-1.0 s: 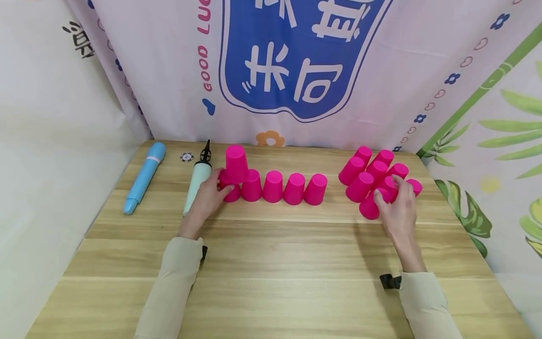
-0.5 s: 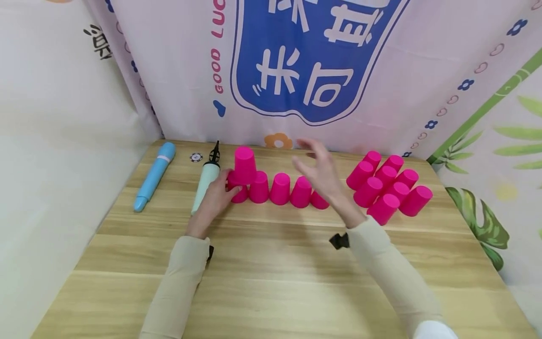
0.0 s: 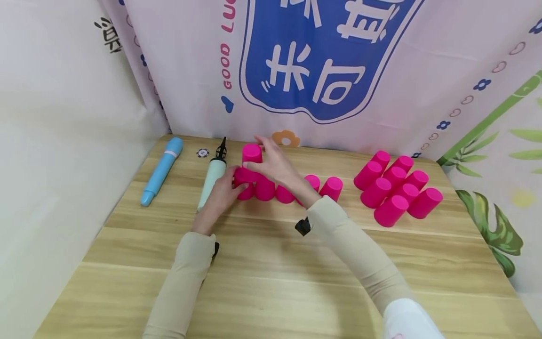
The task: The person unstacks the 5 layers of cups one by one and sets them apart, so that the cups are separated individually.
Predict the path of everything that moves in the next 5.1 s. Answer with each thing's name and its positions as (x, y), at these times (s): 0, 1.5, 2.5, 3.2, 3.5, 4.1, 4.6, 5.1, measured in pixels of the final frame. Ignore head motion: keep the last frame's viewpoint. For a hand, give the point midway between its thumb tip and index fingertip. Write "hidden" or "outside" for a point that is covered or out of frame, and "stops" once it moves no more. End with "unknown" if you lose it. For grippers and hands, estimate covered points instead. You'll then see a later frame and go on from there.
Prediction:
pink plastic cup: (252, 162) (290, 168) (343, 190) (376, 204) (392, 210) (421, 216) stops
right hand: (242, 150) (278, 158) (332, 179) (368, 193) (382, 200) (411, 205) (419, 205) (417, 205)

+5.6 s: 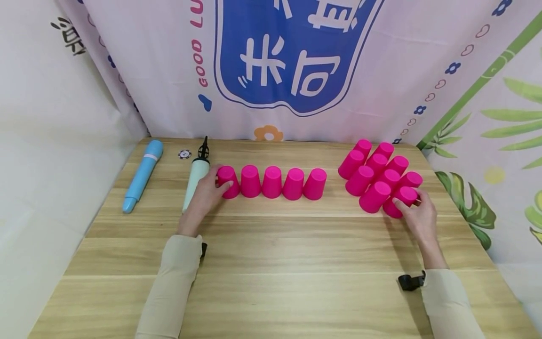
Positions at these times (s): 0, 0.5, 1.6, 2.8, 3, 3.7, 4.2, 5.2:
pink plastic cup: (315, 184) (315, 184) (314, 184) (327, 154) (326, 152) (330, 155) stops
right hand: (396, 194) (407, 185) (308, 175) (321, 146) (321, 144) (324, 146) (325, 148) (283, 167)

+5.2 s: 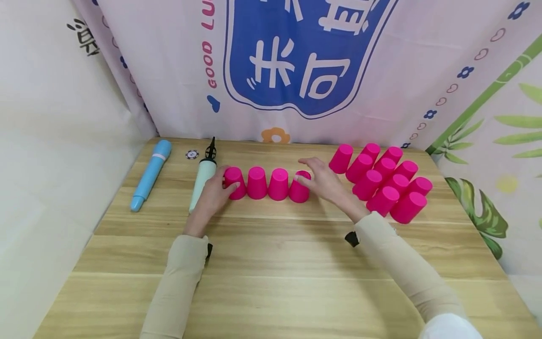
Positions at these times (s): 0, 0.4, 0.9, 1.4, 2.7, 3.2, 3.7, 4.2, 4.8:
pink plastic cup: (300, 186) (299, 186) (303, 186) (317, 181) (338, 174) (339, 174) (339, 175) (344, 172) (344, 172)
right hand: (290, 169) (290, 177) (296, 177) (310, 172) (334, 164) (336, 164) (335, 164) (309, 161) (268, 177)

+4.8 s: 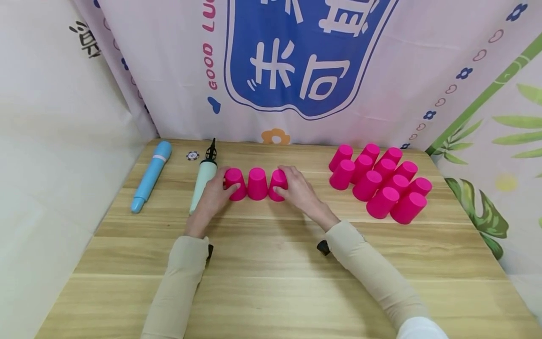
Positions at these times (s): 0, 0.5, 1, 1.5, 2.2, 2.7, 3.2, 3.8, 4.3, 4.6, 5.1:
pink plastic cup: (278, 186) (281, 185) (291, 185) (303, 184) (324, 187) (335, 190) (342, 191) (346, 191) (347, 191) (346, 191) (355, 188)
right hand: (269, 177) (272, 178) (282, 177) (294, 176) (315, 177) (326, 179) (334, 181) (340, 181) (342, 182) (343, 182) (311, 173)

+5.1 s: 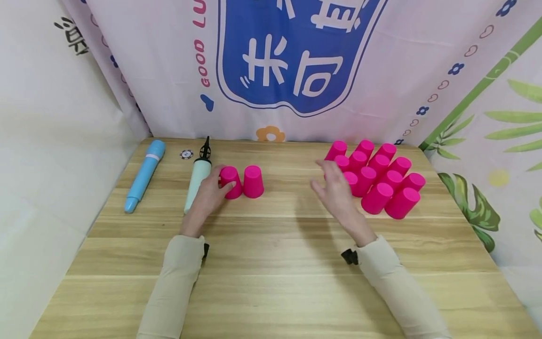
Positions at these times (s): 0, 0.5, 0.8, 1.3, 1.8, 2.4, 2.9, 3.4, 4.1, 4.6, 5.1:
pink plastic cup: (253, 182) (253, 182) (253, 181) (275, 189) (296, 192) (312, 194) (331, 200) (345, 203) (356, 205) stops
pink plastic cup: (230, 183) (230, 183) (230, 183) (230, 183) (230, 183) (230, 183) (230, 183) (230, 183) (230, 183) (232, 182) (271, 184)
right hand: (306, 170) (248, 170) (244, 172) (267, 179) (287, 183) (304, 184) (322, 190) (339, 193) (352, 195) stops

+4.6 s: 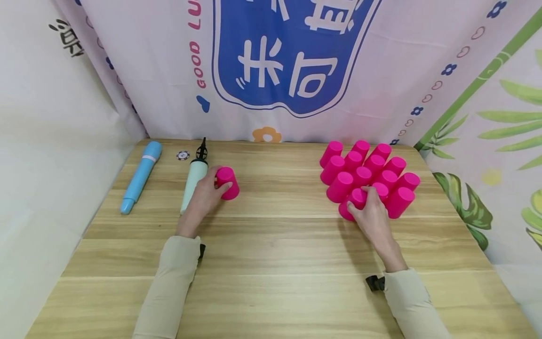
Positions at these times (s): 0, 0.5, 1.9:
pink plastic cup: (228, 183) (267, 184) (331, 201)
left hand: (220, 175) (261, 177) (327, 194)

